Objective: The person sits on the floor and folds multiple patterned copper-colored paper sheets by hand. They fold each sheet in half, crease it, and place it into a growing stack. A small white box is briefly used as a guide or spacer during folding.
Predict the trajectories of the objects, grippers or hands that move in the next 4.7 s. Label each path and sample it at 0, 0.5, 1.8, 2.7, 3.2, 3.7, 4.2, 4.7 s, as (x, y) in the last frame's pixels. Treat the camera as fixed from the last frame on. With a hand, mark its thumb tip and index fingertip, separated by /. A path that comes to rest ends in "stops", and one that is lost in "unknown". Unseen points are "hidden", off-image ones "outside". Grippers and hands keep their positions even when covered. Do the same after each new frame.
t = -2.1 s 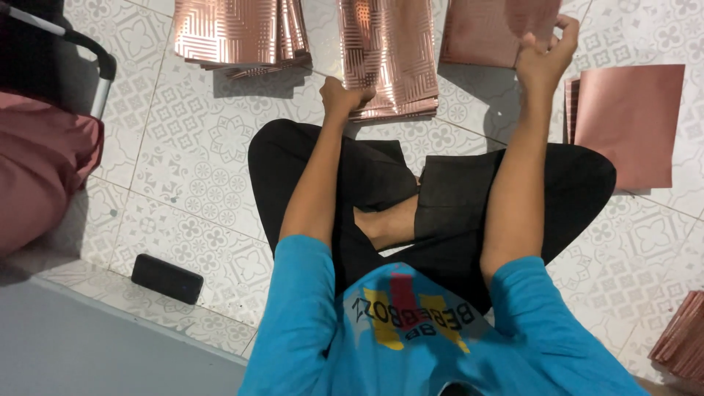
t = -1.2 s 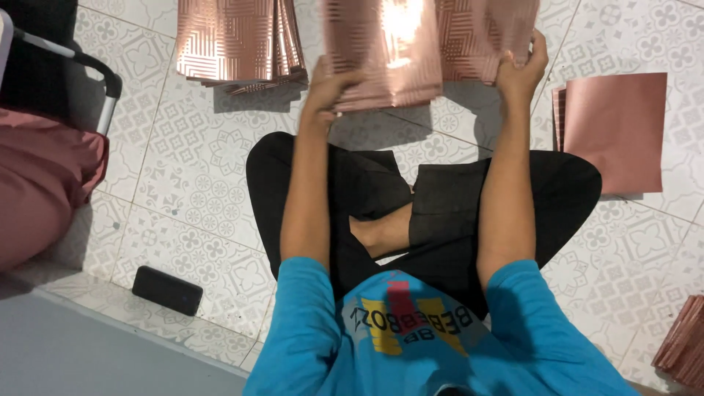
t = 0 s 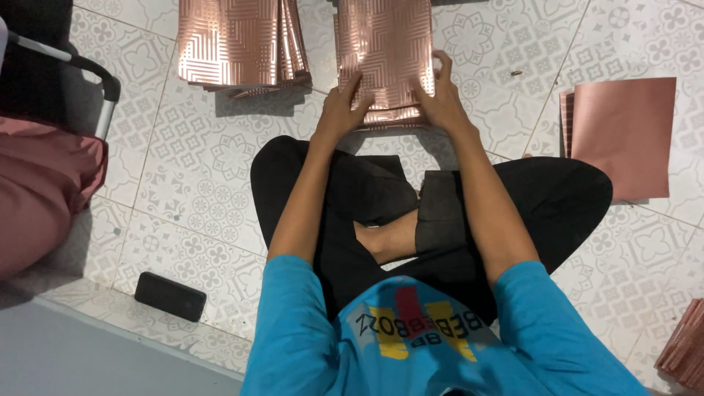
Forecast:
stack of shiny patterned copper sheets: (384, 59) (386, 57) (388, 50) (388, 47) (389, 39) (408, 31) (401, 93) (401, 93)
left hand: (373, 95)/(361, 70) (360, 130)/(362, 78) (392, 104)/(370, 85) (391, 70)/(392, 41) (394, 55)/(395, 21) outside outside outside
right hand: (410, 76)/(427, 53) (405, 127)/(407, 95) (396, 128)/(419, 107) (388, 72)/(384, 39) (396, 47)/(389, 19) (413, 0)/outside outside outside

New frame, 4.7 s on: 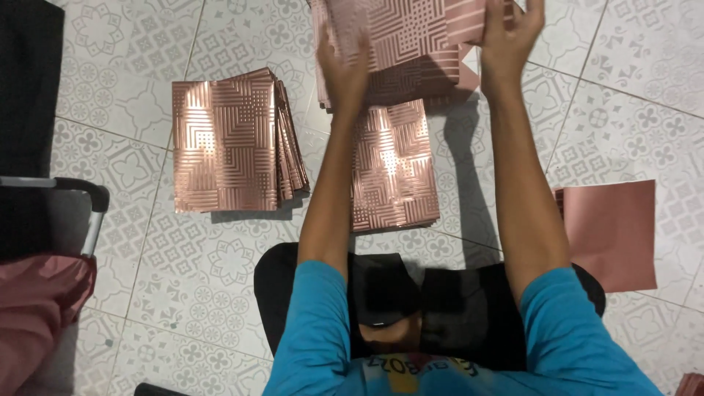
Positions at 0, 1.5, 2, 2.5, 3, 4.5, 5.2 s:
pink patterned paper bag sheet with striped sides: (418, 27) (397, 126) (396, 133) (397, 138) (403, 128) (396, 91) (407, 140)
left hand: (362, 30)/(325, 23) (339, 187)/(303, 156) (342, 202)/(314, 174) (323, 198)/(302, 170) (327, 204)/(310, 179) (337, 165)/(312, 163) (405, 195)/(401, 184)
right hand: outside (502, 158)/(512, 134) (492, 155)/(506, 155) (503, 213)/(509, 195) (527, 173)/(494, 155) (421, 158)/(422, 156) (420, 190)/(425, 187)

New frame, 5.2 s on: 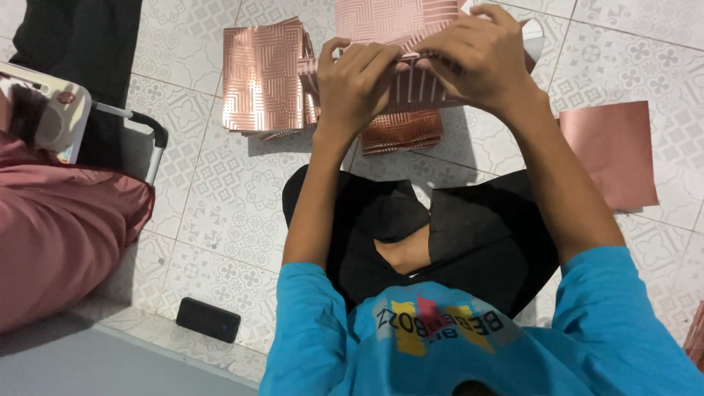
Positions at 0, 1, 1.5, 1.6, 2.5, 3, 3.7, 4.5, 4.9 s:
pink patterned paper bag sheet with striped sides: (416, 75) (358, 80) (423, 82) (422, 81) (430, 87) (427, 95) (419, 89) (413, 89) (395, 99)
left hand: (405, 65)/(400, 50) (339, 74)/(346, 58) (402, 62)/(406, 48) (404, 65)/(407, 55) (385, 78)/(399, 71) (402, 90)/(395, 85) (395, 83)/(393, 80) (361, 79)/(361, 60) (367, 90)/(378, 81)
right hand: (416, 56)/(419, 50) (514, 23)/(511, 13) (414, 42)/(419, 43) (419, 41)/(418, 46) (413, 64)/(424, 58) (416, 73)/(413, 71) (410, 74)/(401, 73) (435, 65)/(433, 64) (428, 69)/(428, 66)

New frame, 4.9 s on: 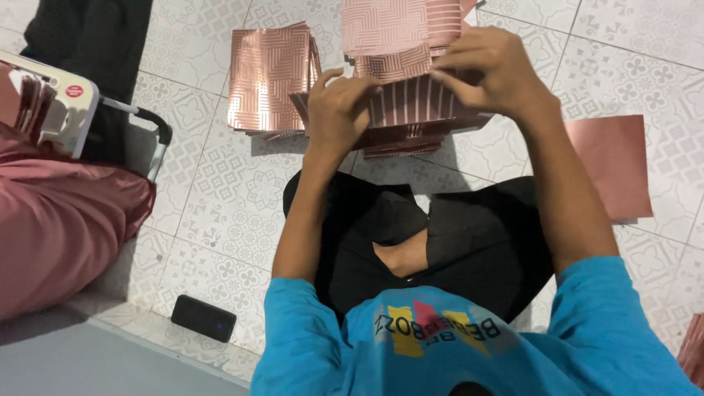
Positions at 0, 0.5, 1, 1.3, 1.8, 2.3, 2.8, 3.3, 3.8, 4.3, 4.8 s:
pink patterned paper bag sheet with striped sides: (398, 103) (382, 106) (375, 104) (379, 100) (380, 99) (416, 61) (413, 79) (406, 79) (396, 81) (394, 75) (398, 71)
left hand: (371, 94)/(382, 86) (390, 92)/(398, 79) (410, 82)/(407, 80) (403, 93)/(420, 57) (427, 70)/(422, 56) (379, 69)/(361, 56) (372, 104)/(365, 71) (352, 111)/(324, 88) (338, 113)/(334, 100) (354, 116)/(352, 108) (362, 131)/(354, 110)
right hand: (431, 76)/(431, 73) (429, 80)/(426, 72) (437, 78)/(439, 67) (452, 65)/(454, 63) (455, 57)/(455, 57) (373, 147)/(373, 137) (466, 94)/(479, 31) (475, 70)/(482, 70) (483, 64)/(479, 65) (462, 66)/(470, 56) (469, 54)/(462, 53)

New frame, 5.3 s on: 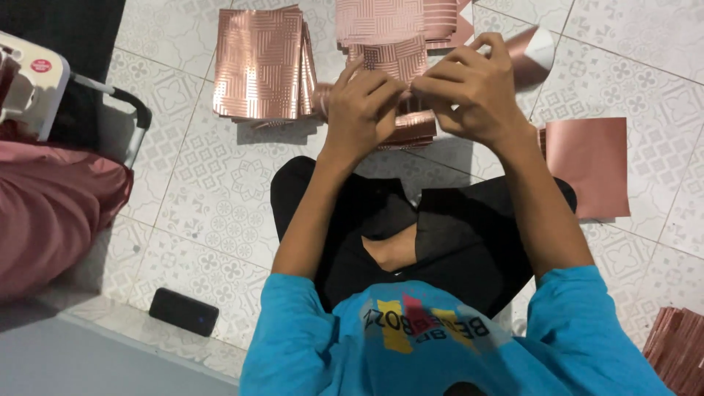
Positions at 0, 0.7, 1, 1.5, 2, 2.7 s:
pink patterned paper bag sheet with striped sides: (431, 86) (431, 93) (428, 96) (429, 102) (435, 88) (448, 88)
left hand: (400, 94)/(404, 90) (408, 90)/(410, 86) (398, 91)/(400, 84) (403, 99)/(402, 80) (383, 90)/(372, 64) (369, 91)/(360, 78)
right hand: (424, 91)/(412, 86) (418, 84)/(420, 78) (421, 91)/(427, 76) (424, 79)/(435, 79) (444, 69)/(453, 75) (445, 78)/(455, 73)

